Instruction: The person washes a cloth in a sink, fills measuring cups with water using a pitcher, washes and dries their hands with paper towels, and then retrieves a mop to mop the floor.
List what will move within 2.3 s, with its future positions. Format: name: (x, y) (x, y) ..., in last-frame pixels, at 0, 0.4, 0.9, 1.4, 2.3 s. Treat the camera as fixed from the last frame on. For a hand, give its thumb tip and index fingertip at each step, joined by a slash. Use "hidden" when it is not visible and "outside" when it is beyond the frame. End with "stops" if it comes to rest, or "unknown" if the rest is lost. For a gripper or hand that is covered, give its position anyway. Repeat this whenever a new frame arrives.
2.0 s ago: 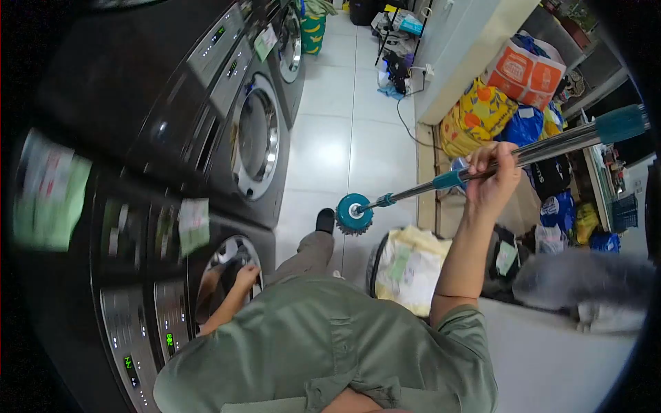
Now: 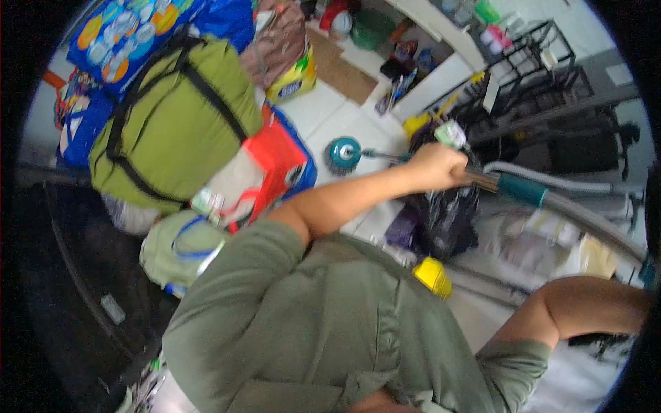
teal spin mop with metal handle: (485, 181) (467, 43) (436, 5) (424, 10) (417, 9)
left hand: (468, 157)/(457, 147) (454, 69)/(449, 64) (415, 23)/(413, 22) (415, 35)/(413, 35) (405, 34)/(403, 34)

